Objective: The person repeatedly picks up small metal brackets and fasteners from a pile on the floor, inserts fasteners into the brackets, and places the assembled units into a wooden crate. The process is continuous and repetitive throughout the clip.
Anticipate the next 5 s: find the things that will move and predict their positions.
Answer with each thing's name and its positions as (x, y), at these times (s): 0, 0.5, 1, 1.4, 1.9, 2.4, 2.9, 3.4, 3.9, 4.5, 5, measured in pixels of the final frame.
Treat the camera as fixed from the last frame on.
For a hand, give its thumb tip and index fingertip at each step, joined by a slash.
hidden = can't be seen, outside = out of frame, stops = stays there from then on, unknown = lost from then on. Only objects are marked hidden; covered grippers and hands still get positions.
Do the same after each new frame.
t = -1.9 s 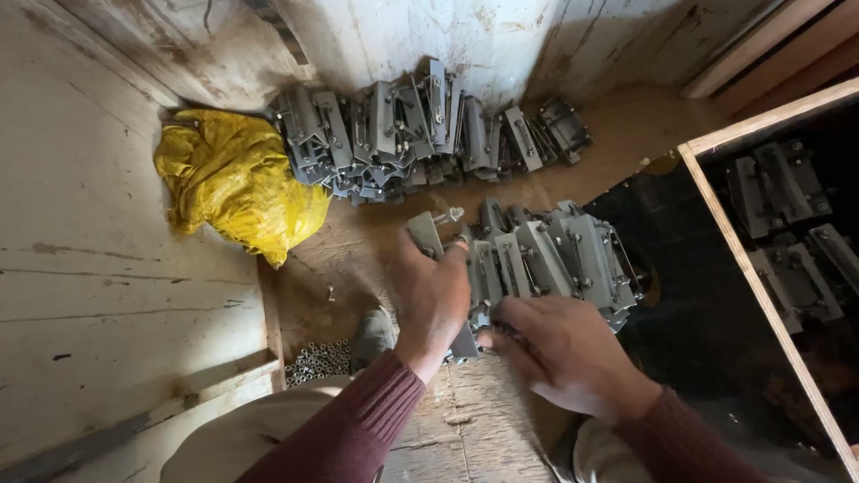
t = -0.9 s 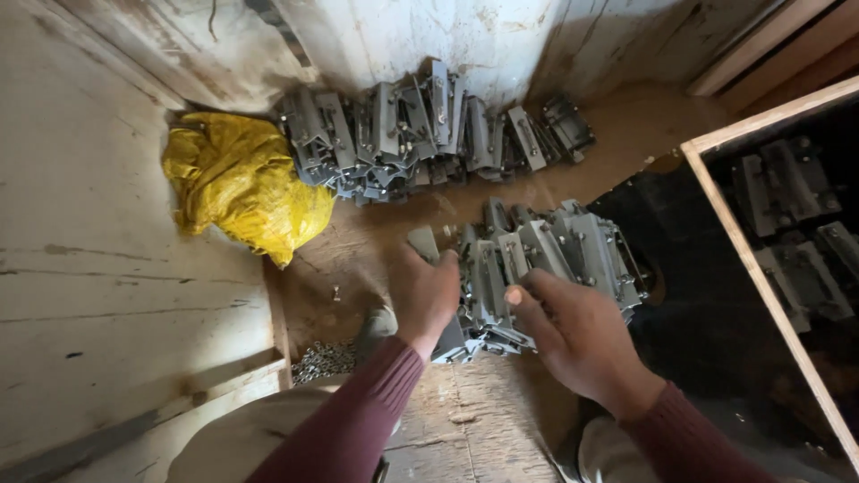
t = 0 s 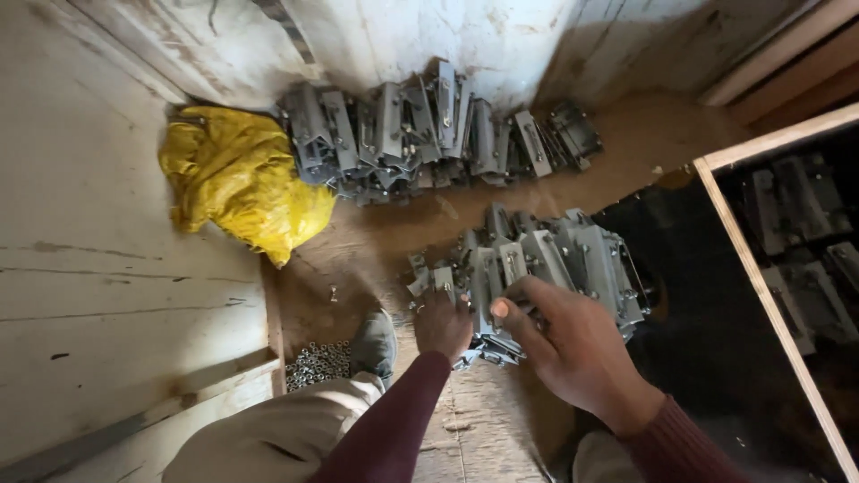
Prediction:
grey metal bracket with bolts: (311, 115) (311, 115) (311, 115) (304, 112) (298, 111) (371, 127) (533, 272) (505, 280) (539, 324) (482, 297) (493, 309)
left hand: (461, 298)/(448, 298) (404, 183)/(398, 184) (407, 142)/(410, 139) (328, 132)/(295, 135) (328, 134)/(324, 129) (388, 149)/(389, 138) (518, 321)/(522, 293) (529, 270)/(521, 240) (578, 364)/(519, 279) (449, 239)/(518, 272) (462, 245)/(531, 271)
right hand: (500, 312)/(507, 322) (478, 335)/(476, 330) (435, 355)/(453, 347) (443, 365)/(453, 357) (435, 352)/(449, 346) (503, 267)/(505, 262) (541, 273)/(537, 256) (507, 298)/(511, 276) (579, 263)/(561, 252) (544, 282)/(538, 259) (553, 269)/(555, 305)

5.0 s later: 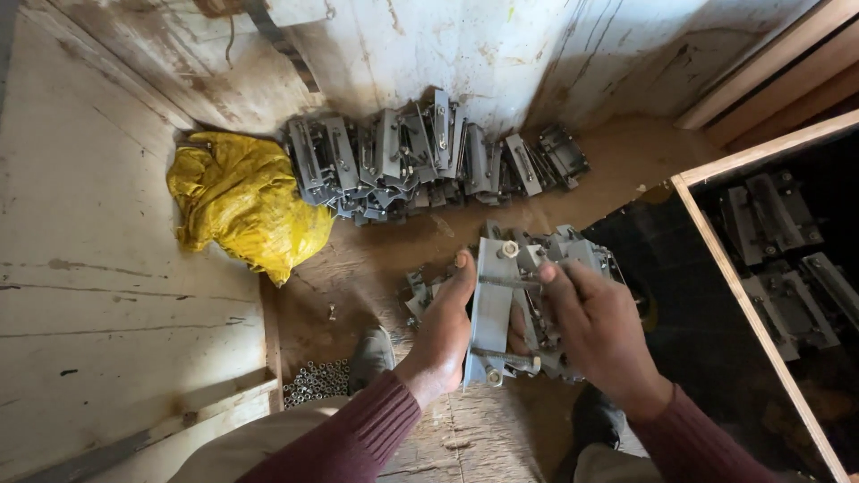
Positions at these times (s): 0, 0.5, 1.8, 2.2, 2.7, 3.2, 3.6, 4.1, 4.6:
grey metal bracket with bolts: (493, 311) (489, 308) (488, 309) (486, 310) (455, 286) (461, 288) (452, 287) (452, 288) (459, 303)
left hand: (461, 254)/(526, 278) (463, 256)/(520, 284) (455, 248)/(519, 289) (456, 246)/(516, 276) (409, 235)/(477, 271) (414, 237)/(485, 249) (405, 238)/(475, 242) (404, 239)/(468, 248) (424, 245)/(475, 268)
right hand: (546, 275)/(550, 310) (543, 269)/(537, 314) (528, 277)/(520, 299) (515, 290)/(524, 287) (507, 325)/(509, 310) (510, 307)/(522, 331) (510, 308)/(508, 321) (478, 353)/(479, 295) (493, 358)/(463, 314)

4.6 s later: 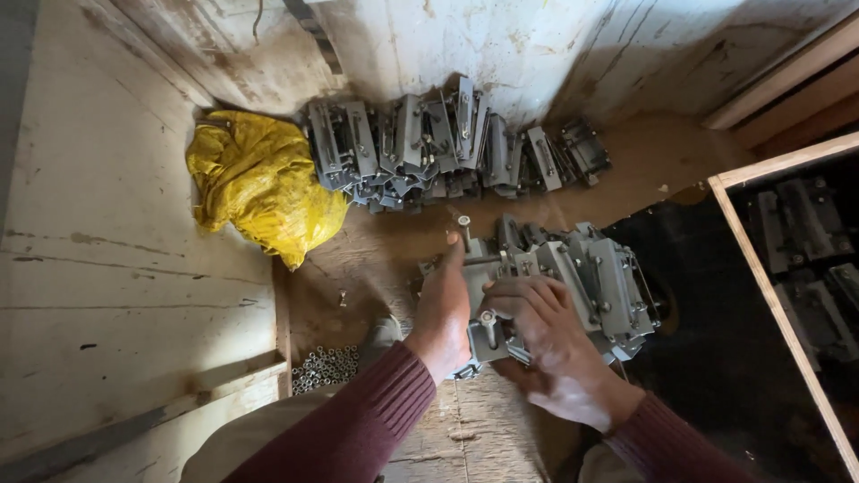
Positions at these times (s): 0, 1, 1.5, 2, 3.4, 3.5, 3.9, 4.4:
left hand: (448, 234)/(498, 261) (452, 230)/(495, 268) (456, 224)/(501, 272) (462, 231)/(516, 273) (456, 224)/(506, 252) (459, 228)/(480, 255) (469, 235)/(483, 269) (458, 222)/(473, 235)
right hand: (512, 353)/(486, 307) (477, 370)/(472, 324) (474, 354)/(475, 323) (480, 367)/(468, 327) (463, 352)/(476, 331) (462, 359)/(473, 326) (465, 359)/(471, 337) (485, 336)/(475, 323)

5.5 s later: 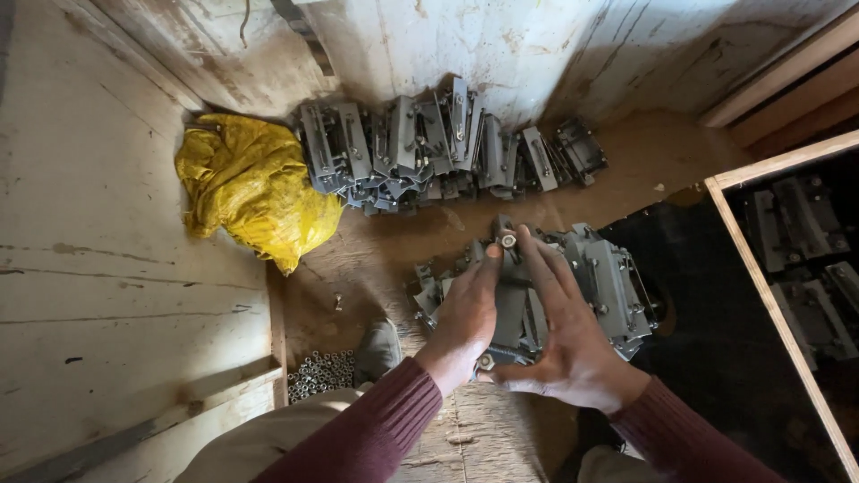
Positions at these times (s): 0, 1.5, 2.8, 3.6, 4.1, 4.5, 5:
grey metal bracket with bolts: (510, 302) (522, 262) (542, 322) (540, 347) (543, 332) (560, 368) (542, 335)
left hand: (496, 244)/(524, 245) (556, 281)/(507, 228) (565, 320)/(550, 314) (547, 292)/(542, 334) (543, 287)/(565, 305) (566, 317)/(546, 358) (525, 252)/(557, 303)
right hand: (484, 378)/(522, 228) (596, 225)/(508, 239) (571, 236)/(536, 282) (527, 333)/(516, 298) (569, 241)/(539, 307) (544, 282)/(541, 329) (583, 235)/(535, 284)

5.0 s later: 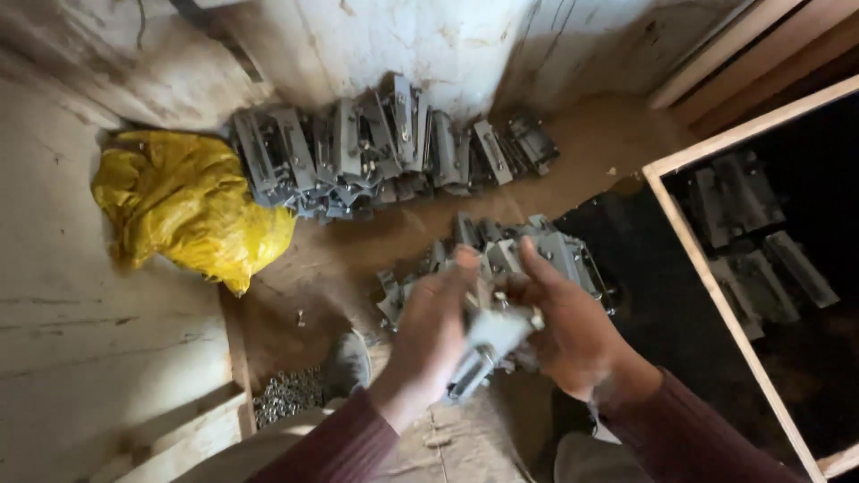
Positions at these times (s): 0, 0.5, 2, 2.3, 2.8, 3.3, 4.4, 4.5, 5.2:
grey metal bracket with bolts: (489, 346) (425, 310) (405, 267) (397, 261) (420, 269) (414, 264) (435, 268) stops
left hand: (464, 262)/(503, 310) (367, 220)/(425, 270) (402, 239)/(418, 232) (409, 238)/(401, 221) (444, 242)/(423, 227) (437, 246)/(414, 204) (472, 259)/(414, 212) (468, 259)/(413, 212) (469, 263)/(417, 219)
right hand: (527, 236)/(484, 289) (464, 323)/(464, 336) (453, 336)/(433, 334) (462, 318)/(454, 290) (461, 310)/(474, 324) (472, 316)/(481, 308) (495, 341)/(492, 322) (486, 334)/(489, 336) (480, 339)/(485, 321)

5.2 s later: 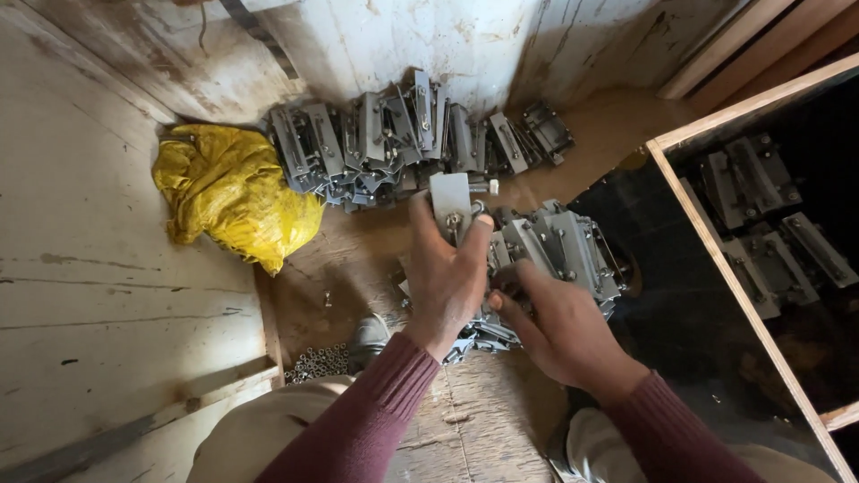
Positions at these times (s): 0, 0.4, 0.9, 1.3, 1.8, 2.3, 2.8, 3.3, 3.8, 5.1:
grey metal bracket with bolts: (458, 239) (453, 241) (453, 240) (455, 240) (492, 249) (518, 262) stops
left hand: (486, 229)/(439, 193) (492, 232)/(448, 196) (486, 230)/(453, 200) (481, 231)/(461, 207) (510, 269)/(491, 221) (529, 285)/(517, 228) (527, 286)/(516, 228) (525, 287)/(512, 215) (526, 288)/(521, 220) (524, 287)/(513, 218)
right hand: (497, 304)/(502, 289) (490, 310)/(497, 297) (490, 303)/(502, 313) (489, 310)/(494, 299) (518, 248)/(542, 232) (567, 242)/(543, 267) (550, 250)/(544, 254) (564, 237)/(550, 295) (571, 236)/(547, 282) (562, 245)/(537, 290)

